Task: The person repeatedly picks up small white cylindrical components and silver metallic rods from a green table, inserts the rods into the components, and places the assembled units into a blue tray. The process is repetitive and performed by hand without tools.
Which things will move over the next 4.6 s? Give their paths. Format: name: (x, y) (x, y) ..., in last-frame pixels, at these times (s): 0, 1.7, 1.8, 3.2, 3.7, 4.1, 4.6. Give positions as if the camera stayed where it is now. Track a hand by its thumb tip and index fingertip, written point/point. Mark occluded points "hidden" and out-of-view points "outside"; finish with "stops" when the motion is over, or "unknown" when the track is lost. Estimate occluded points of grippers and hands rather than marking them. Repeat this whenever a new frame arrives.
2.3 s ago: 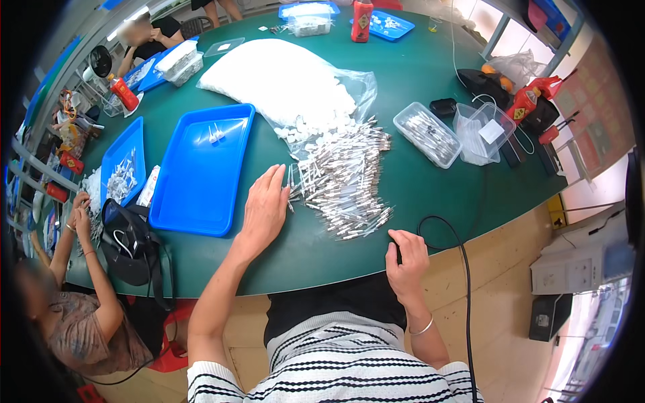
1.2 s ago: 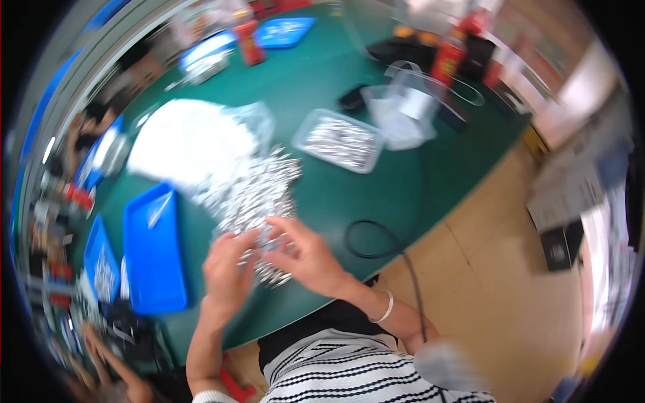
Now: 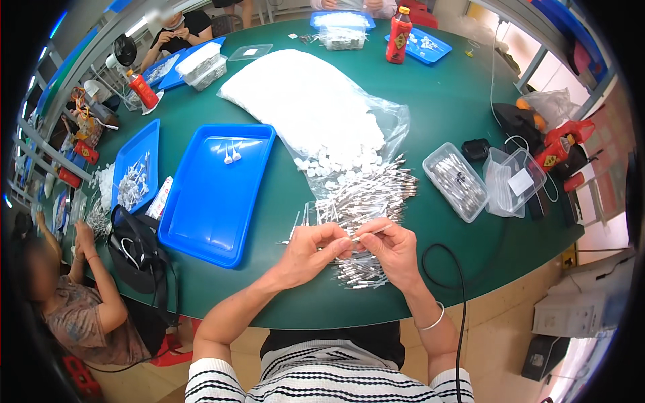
thin white and silver rod: (367, 234) (410, 213) (413, 211) (390, 202) (354, 193) (356, 202) (352, 210)
small white cylindrical cap: hidden hidden hidden (325, 193) (331, 201) (322, 204) (325, 211)
left hand: (346, 242)/(347, 247) (348, 191)/(348, 175) (355, 196)/(353, 175) (320, 194)/(318, 192) (325, 197)/(325, 199) (314, 201)/(316, 203) (316, 212)/(324, 202)
right hand: (364, 237)/(361, 233) (399, 216)/(399, 206) (404, 214)/(403, 204) (387, 207)/(385, 196) (348, 193)/(343, 185) (348, 205)/(343, 197) (346, 216)/(340, 207)

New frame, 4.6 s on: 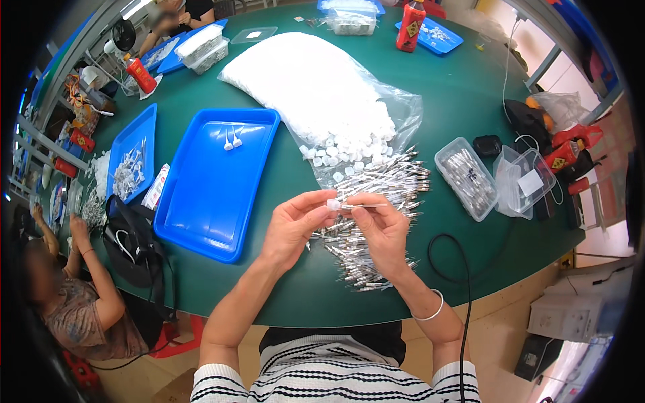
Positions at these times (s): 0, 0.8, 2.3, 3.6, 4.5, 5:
left hand: (324, 206)/(332, 195) (322, 200)/(326, 206) (323, 199)/(324, 211) stops

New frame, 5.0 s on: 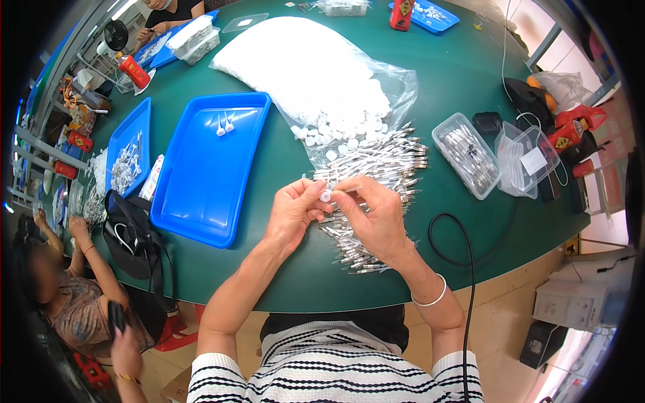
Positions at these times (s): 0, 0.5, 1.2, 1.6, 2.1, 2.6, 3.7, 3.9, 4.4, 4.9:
right hand: (336, 195)/(342, 190) (338, 193)/(343, 189) (340, 194)/(347, 192) (344, 196)/(346, 192) (340, 201)/(344, 197) (339, 197)/(345, 192) (340, 199)/(345, 195) (340, 202)/(345, 194) (336, 208)/(335, 203) (341, 199)/(342, 192)

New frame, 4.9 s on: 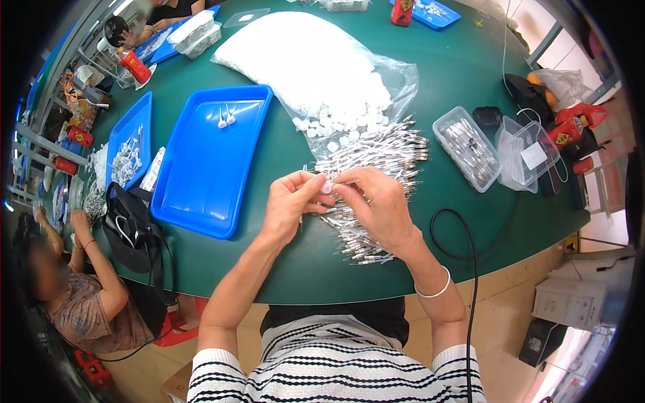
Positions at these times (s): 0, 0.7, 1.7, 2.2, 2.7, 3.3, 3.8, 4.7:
thin white and silver rod: (344, 182) (350, 176) (353, 172) (360, 166) (360, 172) (358, 174) (355, 177) (352, 178)
small white cylindrical cap: (326, 186) (329, 182) (329, 175) (322, 172) (330, 175) stops
left hand: (322, 176)/(324, 183) (328, 187)/(327, 170) (325, 180)/(326, 176) (314, 175)/(320, 170) (327, 182)/(330, 166) (322, 179)/(326, 166) stops
right hand: (342, 188)/(343, 181) (347, 178)/(344, 178) (350, 174)/(344, 171) (363, 167)/(354, 163) (352, 175)/(346, 169) (348, 177)/(345, 172) (345, 184)/(345, 174) (344, 184)/(346, 177)

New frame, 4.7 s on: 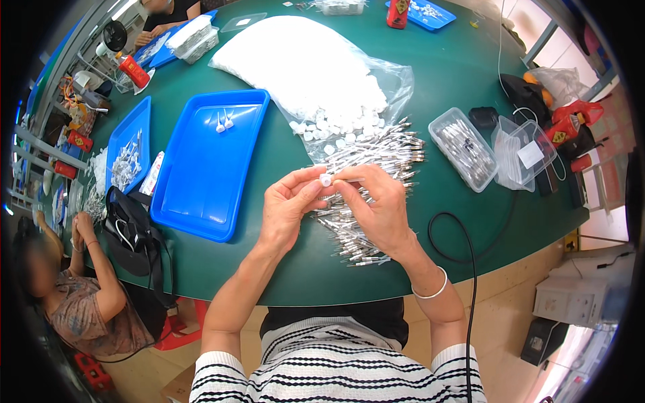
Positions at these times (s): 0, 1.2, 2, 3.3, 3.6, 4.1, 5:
thin white and silver rod: (349, 180) (347, 181) (349, 179) (348, 179) (347, 179) (343, 182) (341, 191)
left hand: (318, 183)/(322, 170) (318, 182)/(323, 171) (320, 183)/(325, 172) (322, 185)/(325, 171) (321, 185)/(323, 172) (320, 189)/(322, 180) (325, 201)/(326, 184)
right hand: (341, 185)/(343, 179) (343, 184)/(343, 179) (341, 183)/(343, 181) (341, 183)/(338, 178) (341, 181)/(336, 177) (340, 186)/(334, 179) (340, 194)/(336, 197)

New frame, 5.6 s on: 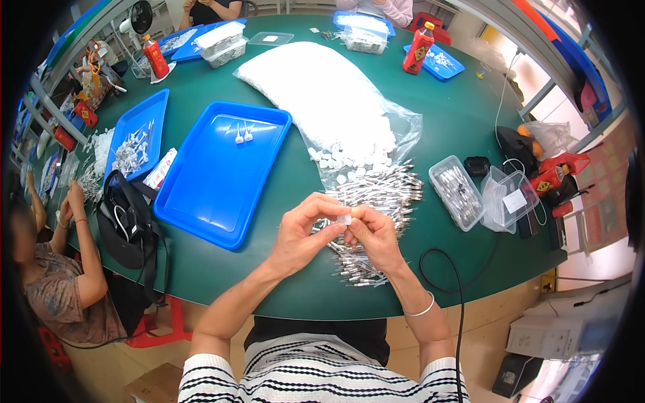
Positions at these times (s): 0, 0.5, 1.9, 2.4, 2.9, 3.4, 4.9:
left hand: (342, 229)/(347, 212) (335, 221)/(344, 214) (332, 212)/(334, 206) (332, 213)/(330, 212) (335, 215)/(335, 213) (333, 215)/(331, 214) (329, 219)/(323, 217)
right hand: (351, 220)/(342, 221) (349, 222)/(340, 220) (350, 218)/(349, 210) (347, 221)/(349, 212) (349, 219)/(352, 211) (349, 219)/(353, 211) (345, 222)/(346, 214)

